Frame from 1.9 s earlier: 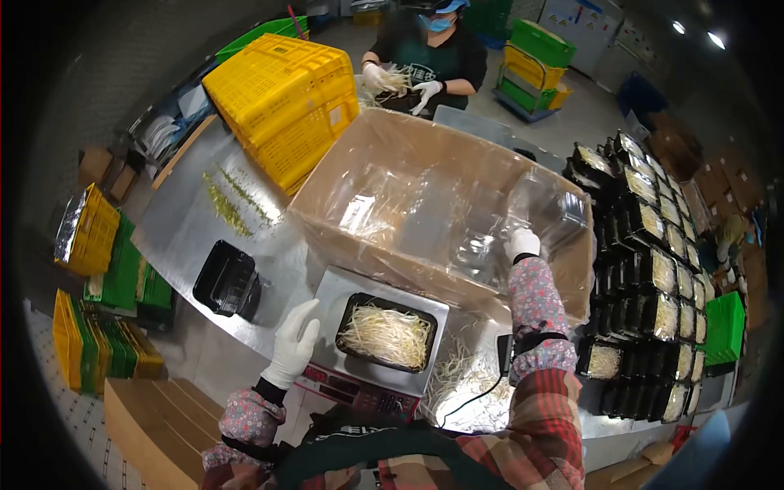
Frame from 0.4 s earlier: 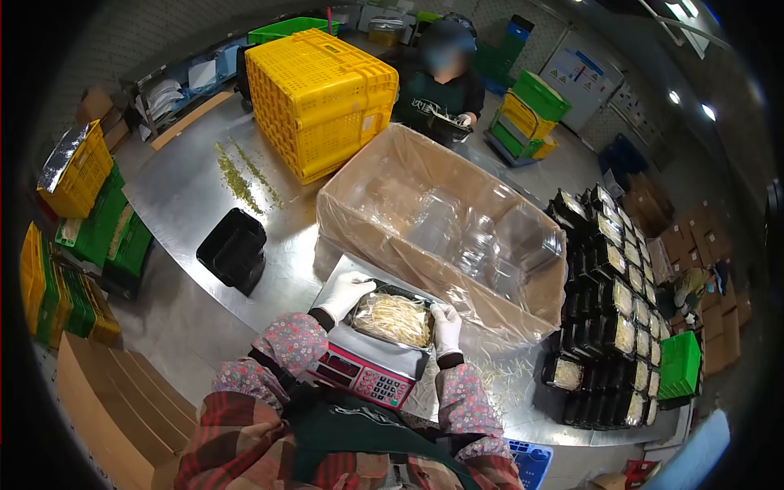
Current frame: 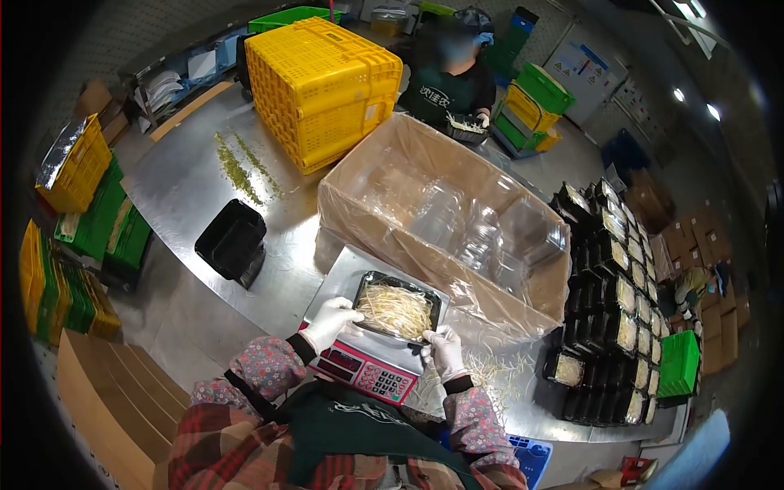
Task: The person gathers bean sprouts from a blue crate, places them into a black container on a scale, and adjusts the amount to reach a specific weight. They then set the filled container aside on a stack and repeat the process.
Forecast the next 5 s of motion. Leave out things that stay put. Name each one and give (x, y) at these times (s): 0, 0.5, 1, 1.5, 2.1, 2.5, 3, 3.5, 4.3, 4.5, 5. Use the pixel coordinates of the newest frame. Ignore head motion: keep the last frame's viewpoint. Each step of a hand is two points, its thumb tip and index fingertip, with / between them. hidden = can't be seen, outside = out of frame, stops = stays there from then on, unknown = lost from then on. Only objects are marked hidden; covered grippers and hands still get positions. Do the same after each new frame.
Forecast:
black plastic tray of sprouts: (396, 309) (394, 303) (411, 324) (579, 371) stops
clear plastic lid: (396, 307) (395, 301) (414, 323) (581, 370) stops
black plastic tray: (230, 239) (230, 239) (230, 239) (230, 239) (228, 234) (216, 210) (476, 365) (498, 376) (489, 366) stops
left hand: (361, 313)/(355, 312) (382, 316)/(393, 338) (385, 321)/(383, 338) (367, 291)/(368, 301) (235, 263)/(227, 244) (224, 235)/(219, 235) (465, 372)/(473, 374) (504, 459)/(526, 450) outside outside outside
right hand: (426, 332)/(434, 333) (372, 287)/(388, 258) (433, 317)/(432, 316) (580, 384)/(575, 384) (560, 383)/(557, 383) (540, 392)/(539, 388) (508, 487)/(509, 482) outside outside outside outside

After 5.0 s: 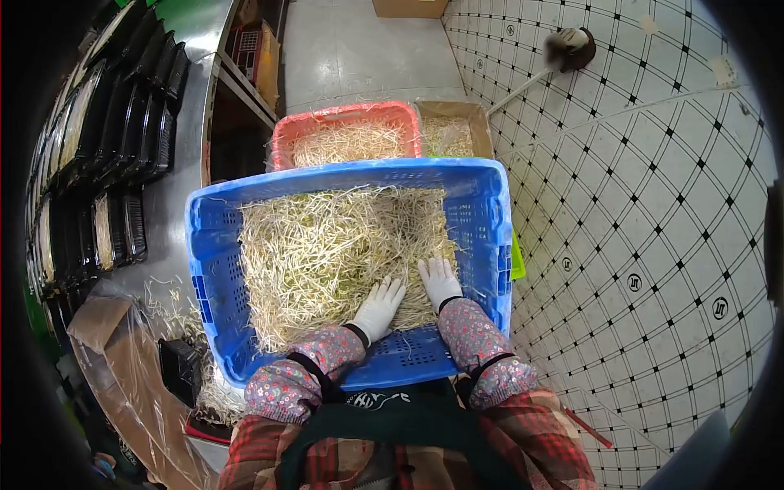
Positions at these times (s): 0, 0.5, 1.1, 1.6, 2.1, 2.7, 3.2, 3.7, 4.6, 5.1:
bunch of bean sprouts: hidden hidden hidden hidden hidden hidden hidden (310, 312) (315, 291) (305, 281)
left hand: (388, 328)/(403, 286) (388, 328)/(400, 284) (393, 316)/(404, 266) (387, 294)/(378, 272) (296, 364)/(297, 330) (294, 361)/(298, 336) (274, 295)/(271, 270) (299, 327)/(287, 280) (292, 318)/(282, 304) (306, 331)/(304, 282)
right hand: (432, 284)/(423, 262) (430, 279)/(421, 263) (429, 306)/(425, 294) (429, 286)/(421, 269) (360, 356)/(328, 327) (334, 337)/(323, 311) (319, 275)/(323, 252) (334, 329)/(310, 281) (337, 282)/(324, 260) (317, 305)/(291, 245)

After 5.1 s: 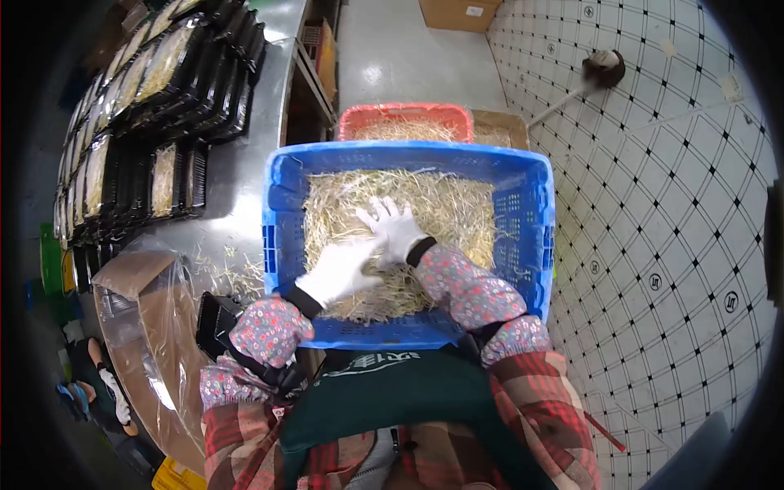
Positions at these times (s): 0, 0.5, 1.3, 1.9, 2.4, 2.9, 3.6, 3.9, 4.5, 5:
black plastic tray: (218, 323) (218, 323) (218, 323) (218, 323) (218, 323) (218, 323) (178, 397) (204, 385) (239, 451) (232, 446)
bunch of bean sprouts: (374, 243) (379, 234) (360, 239) (349, 226) (349, 226) (353, 246) (282, 258) (218, 356) (234, 437) (229, 439)
left hand: (376, 283)/(382, 236) (364, 252)/(355, 215) (343, 293)/(336, 253) (186, 355)/(174, 351) (211, 362)/(205, 363) (222, 352)/(221, 352) (181, 396)/(158, 404) (222, 390)/(192, 387) (245, 455)/(226, 459) (236, 450)/(222, 449)
right hand: (381, 268)/(364, 210) (412, 240)/(399, 200) (378, 260)/(385, 207) (371, 245)/(369, 177) (366, 301)/(344, 239) (377, 263)/(363, 210) (308, 267)/(272, 222) (224, 368)/(204, 360) (250, 449)/(234, 452) (227, 424)/(217, 421)

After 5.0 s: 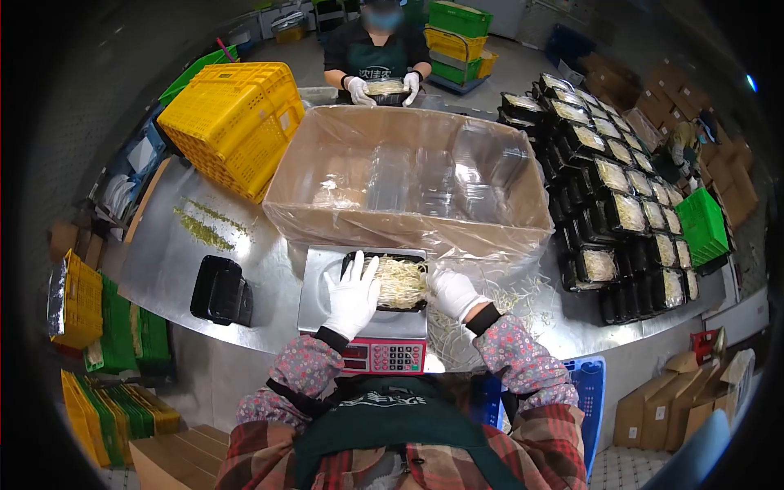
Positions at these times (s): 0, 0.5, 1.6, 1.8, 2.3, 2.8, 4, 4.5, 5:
clear plastic lid: hidden hidden hidden hidden hidden (477, 156) (378, 290) (378, 291) (374, 278)
bunch of bean sprouts: (394, 282) (392, 282) (390, 280) (390, 280) (390, 280) (390, 280) (379, 292) (379, 293) (376, 281)
left hand: (378, 284)/(374, 260) (365, 282)/(357, 253) (375, 291)/(344, 243) (396, 303)/(394, 267) (408, 303)/(400, 265) (351, 281)/(345, 264) (336, 279)/(337, 274) (341, 308)/(336, 306) (340, 301)/(346, 313)
right hand: (425, 295)/(426, 280) (488, 269)/(489, 270) (437, 287)/(450, 243) (381, 296)/(398, 256) (398, 261)/(401, 230) (460, 191)/(465, 189) (399, 256)/(405, 259) (417, 282)/(425, 286) (422, 268)/(437, 270)

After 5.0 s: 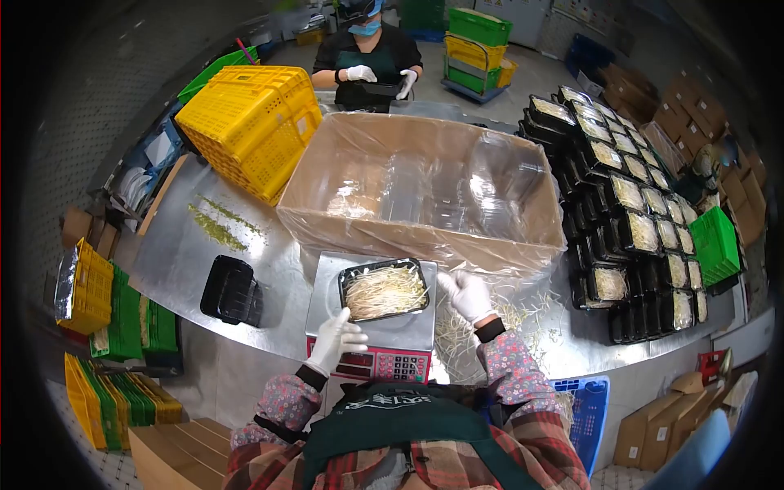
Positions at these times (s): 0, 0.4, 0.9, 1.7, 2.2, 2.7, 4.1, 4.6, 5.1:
black plastic tray: (383, 290) (381, 288) (404, 301) (620, 279) stops
clear plastic lid: (383, 289) (382, 286) (405, 300) (622, 277) stops
black plastic tray: (229, 289) (229, 289) (229, 289) (229, 289) (225, 285) (224, 283) (518, 327) stops
bunch of bean sprouts: (385, 292) (390, 285) (405, 302) (622, 278) stops
left hand: (348, 310)/(353, 321) (364, 308)/(388, 318) (387, 318)/(397, 333) (423, 297)/(429, 302) (254, 297)/(227, 286) (217, 285)/(216, 281) (517, 476)/(518, 470) (521, 483)/(512, 476) (536, 479)/(512, 471)
right hand: (432, 281)/(447, 284) (345, 293)/(345, 262) (434, 286)/(437, 273) (626, 288)/(625, 293) (527, 335)/(528, 336) (528, 353)/(534, 345) (534, 485)/(537, 489) (540, 481)/(538, 485) (533, 480)/(516, 485)

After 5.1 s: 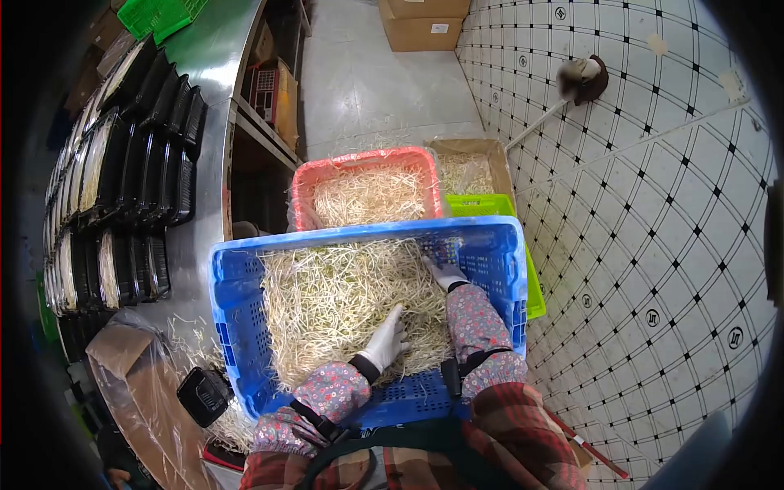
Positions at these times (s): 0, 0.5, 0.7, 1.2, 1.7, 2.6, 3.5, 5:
bunch of bean sprouts: (423, 306) (418, 309) (417, 308) (428, 288) (409, 271) (310, 328) (333, 349) (340, 327)
left hand: (399, 305)/(397, 317) (392, 286)/(415, 290) (395, 296)/(414, 296) (412, 331)/(414, 339) (258, 309)/(279, 304) (276, 332)/(263, 306) (328, 374)/(307, 317) (321, 347)/(310, 321)
right hand: (423, 259)/(439, 265) (416, 288)/(424, 273) (420, 300)/(435, 280) (443, 354)/(447, 316) (415, 287)/(452, 256) (349, 331)/(339, 280) (358, 377)/(347, 319) (371, 332)/(358, 297)

